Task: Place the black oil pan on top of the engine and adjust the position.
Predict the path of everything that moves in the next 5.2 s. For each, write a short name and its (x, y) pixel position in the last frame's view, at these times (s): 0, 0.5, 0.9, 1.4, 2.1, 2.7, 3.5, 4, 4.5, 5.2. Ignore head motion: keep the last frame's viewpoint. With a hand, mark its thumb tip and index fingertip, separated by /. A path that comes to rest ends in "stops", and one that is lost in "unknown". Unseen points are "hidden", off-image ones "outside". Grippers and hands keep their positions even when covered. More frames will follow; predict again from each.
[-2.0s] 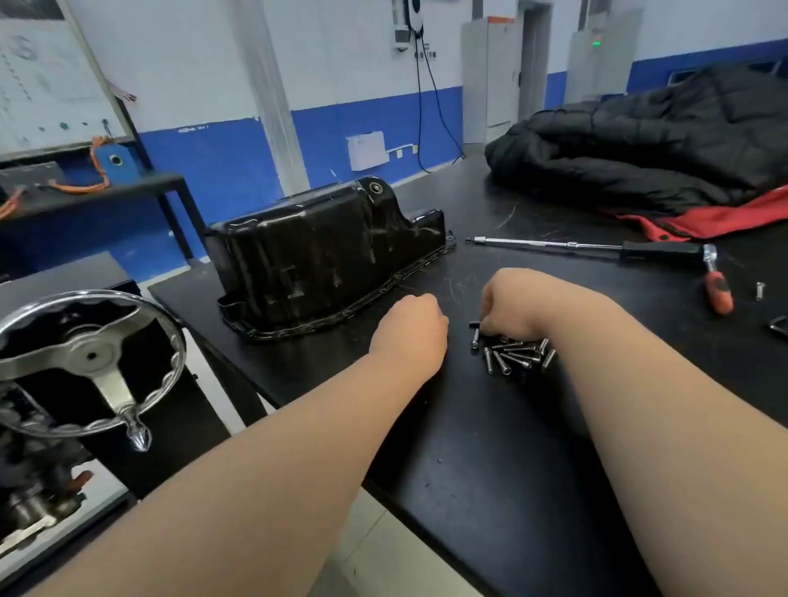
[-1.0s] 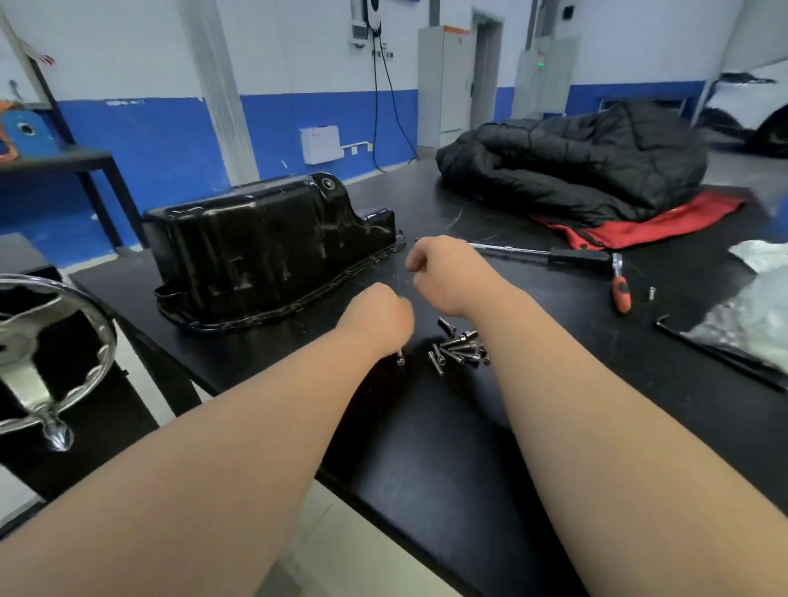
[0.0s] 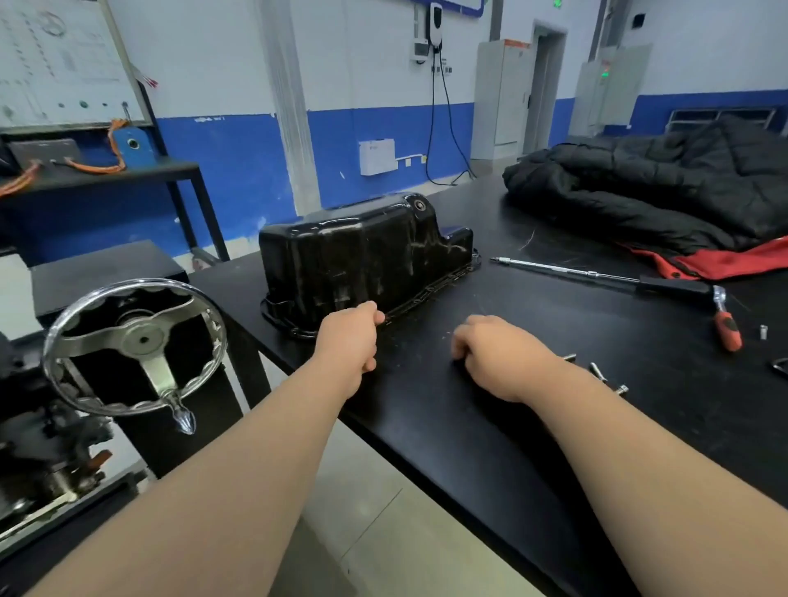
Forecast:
black oil pan: (363, 265) (363, 265) (349, 275) (54, 144) outside outside outside outside outside outside
left hand: (373, 309)/(383, 319) (262, 223)/(260, 271) (272, 216)/(281, 276) outside unknown
right hand: (472, 352)/(453, 357) (411, 163)/(429, 186) (391, 196)/(396, 215) outside outside outside outside outside outside outside

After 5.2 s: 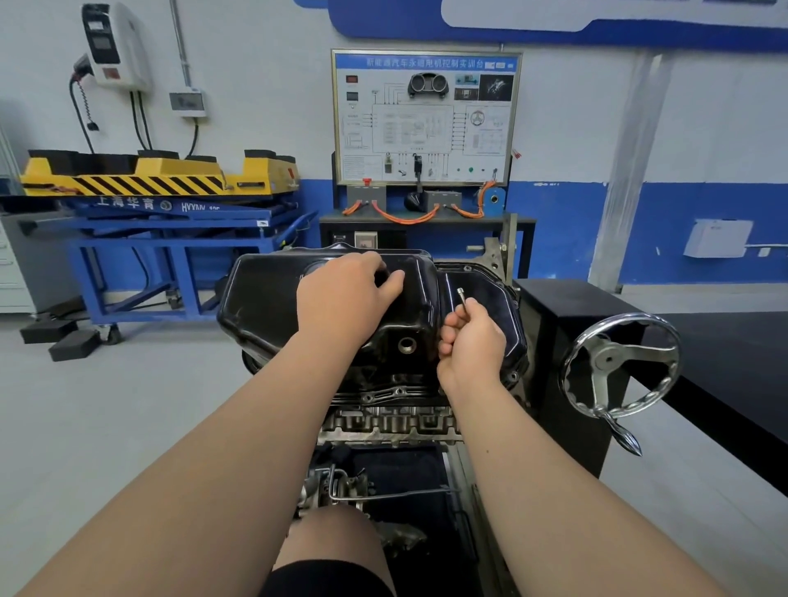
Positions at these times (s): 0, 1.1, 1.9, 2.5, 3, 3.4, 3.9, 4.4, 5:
black oil pan: (379, 322) (378, 310) (379, 321) (377, 323) (373, 306) (372, 307) (373, 308) (374, 322) (373, 323)
silver bolt: (462, 297) (541, 352) (528, 367) (525, 372) (520, 364) (515, 365) hidden hidden hidden
left hand: (398, 265)/(381, 270) (393, 242)/(374, 252) (400, 261)/(376, 270) (399, 270)/(377, 277) (396, 239)/(374, 250) (397, 239)/(373, 248) (398, 238)/(374, 246) (398, 256)/(373, 263) (397, 257)/(371, 266)
right hand: (464, 302)/(454, 309) (546, 342)/(540, 337) (531, 364)/(530, 361) (525, 373)/(522, 370) (523, 363)/(521, 360) (519, 366)/(524, 367) (518, 357)/(518, 356) (518, 365)/(517, 370) (514, 369)/(522, 369)

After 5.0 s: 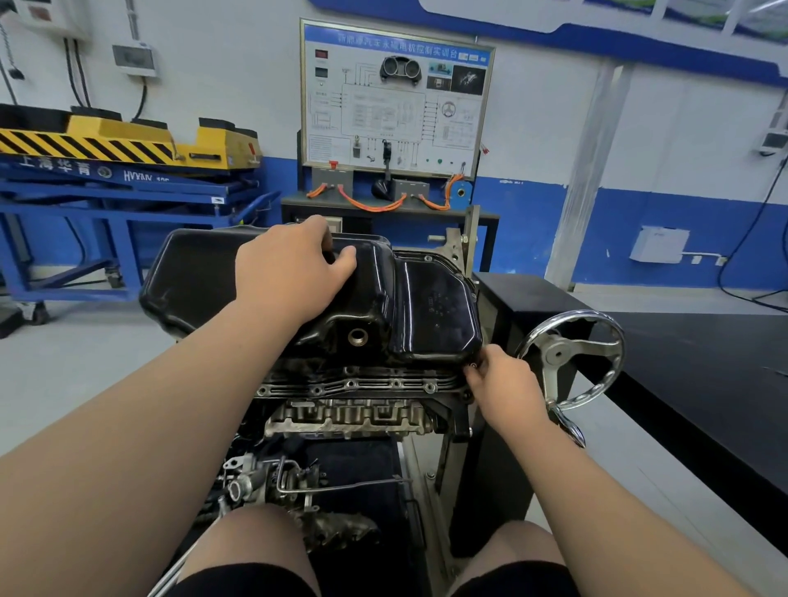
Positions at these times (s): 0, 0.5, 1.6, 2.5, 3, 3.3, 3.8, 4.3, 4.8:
black oil pan: (323, 310) (325, 312) (323, 308) (323, 307) (323, 314) (322, 316) (322, 313) (324, 314) (314, 349)
left hand: (351, 241)/(323, 249) (352, 242)/(322, 250) (351, 238)/(320, 245) (351, 236)/(320, 242) (355, 247)/(343, 247) (355, 250)/(343, 245) (360, 246)/(339, 252) (357, 240)/(333, 256) (328, 318)/(308, 318)
right hand: (468, 362)/(476, 362) (477, 362)/(481, 371) (469, 358)/(480, 370) (480, 347)/(460, 320) (469, 368)/(476, 372) (471, 363)/(476, 367) (478, 361)/(485, 369) (474, 363)/(481, 373) (482, 374)/(478, 376)

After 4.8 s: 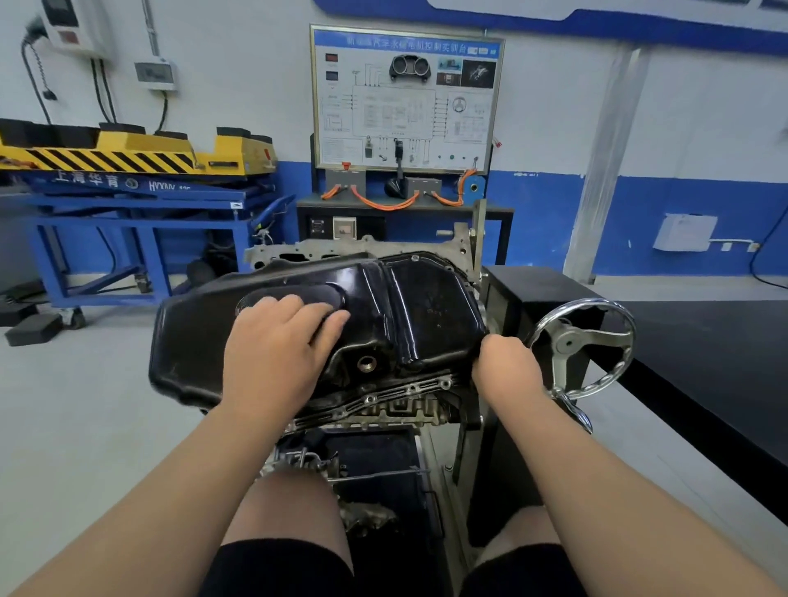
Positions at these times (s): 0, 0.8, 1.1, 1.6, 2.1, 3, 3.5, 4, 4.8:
black oil pan: (326, 338) (330, 314) (327, 319) (319, 323) (317, 320) (325, 302) (326, 300) (326, 299) (327, 290)
left hand: (338, 309)/(320, 311) (347, 256)/(344, 259) (341, 272)/(336, 276) (289, 399)/(328, 438) (271, 383)/(318, 390) (290, 360)/(307, 377) (299, 360)/(300, 389) (301, 363)/(297, 391) (309, 358)/(303, 400)
right hand: (491, 363)/(486, 365) (482, 339)/(479, 339) (433, 297)/(461, 245) (342, 366)/(343, 272) (425, 297)/(440, 263) (483, 344)/(489, 347) (478, 340)/(486, 344) (482, 347)/(486, 348) (486, 344)/(493, 346)

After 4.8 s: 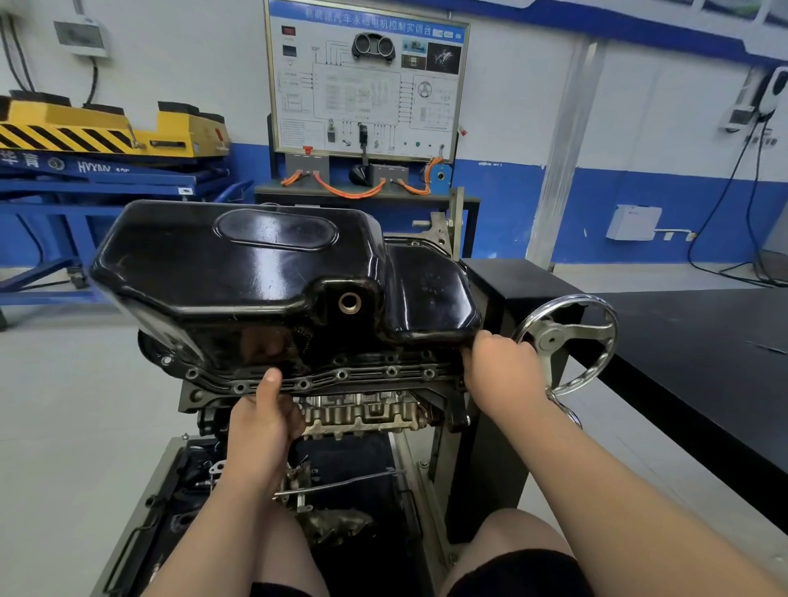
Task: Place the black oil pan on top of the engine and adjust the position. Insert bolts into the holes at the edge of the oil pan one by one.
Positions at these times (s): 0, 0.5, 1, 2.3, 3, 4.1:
black oil pan: (295, 292) (296, 296) (293, 297) (298, 310) stops
left hand: (277, 372)/(270, 422) (279, 377)/(266, 423) (281, 372)/(292, 409) (180, 313)/(194, 345) (181, 301)/(196, 330) (158, 304)/(154, 311)
right hand: (472, 346)/(479, 348) (468, 348)/(474, 348) (470, 344)/(480, 351) (465, 353)/(474, 363) (468, 352)/(479, 365) (475, 362)/(480, 371)

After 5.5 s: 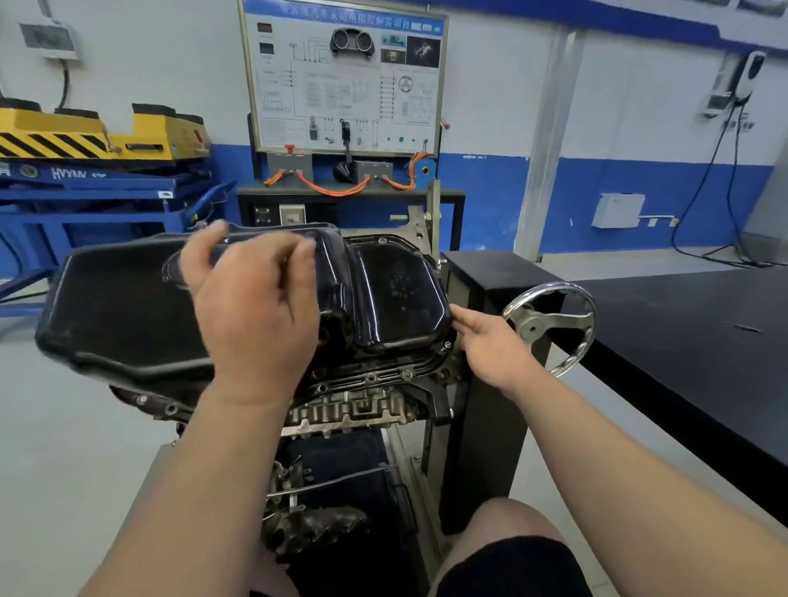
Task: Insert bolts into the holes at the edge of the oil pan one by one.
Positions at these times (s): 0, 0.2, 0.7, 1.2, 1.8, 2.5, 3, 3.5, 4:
left hand: (295, 237)/(296, 250) (351, 224)/(337, 237) (355, 216)/(342, 232) (354, 216)/(342, 234) (354, 224)/(341, 241) (350, 218)/(341, 235) (337, 199)/(338, 222) (236, 385)/(276, 423) (237, 381)/(257, 422)
right hand: (465, 337)/(445, 302) (457, 344)/(443, 321) (443, 336)/(452, 342) (447, 334)/(448, 335) (445, 336)/(455, 340) (445, 331)/(457, 342) (296, 376)/(330, 256) (300, 364)/(334, 251) (453, 348)/(454, 339)

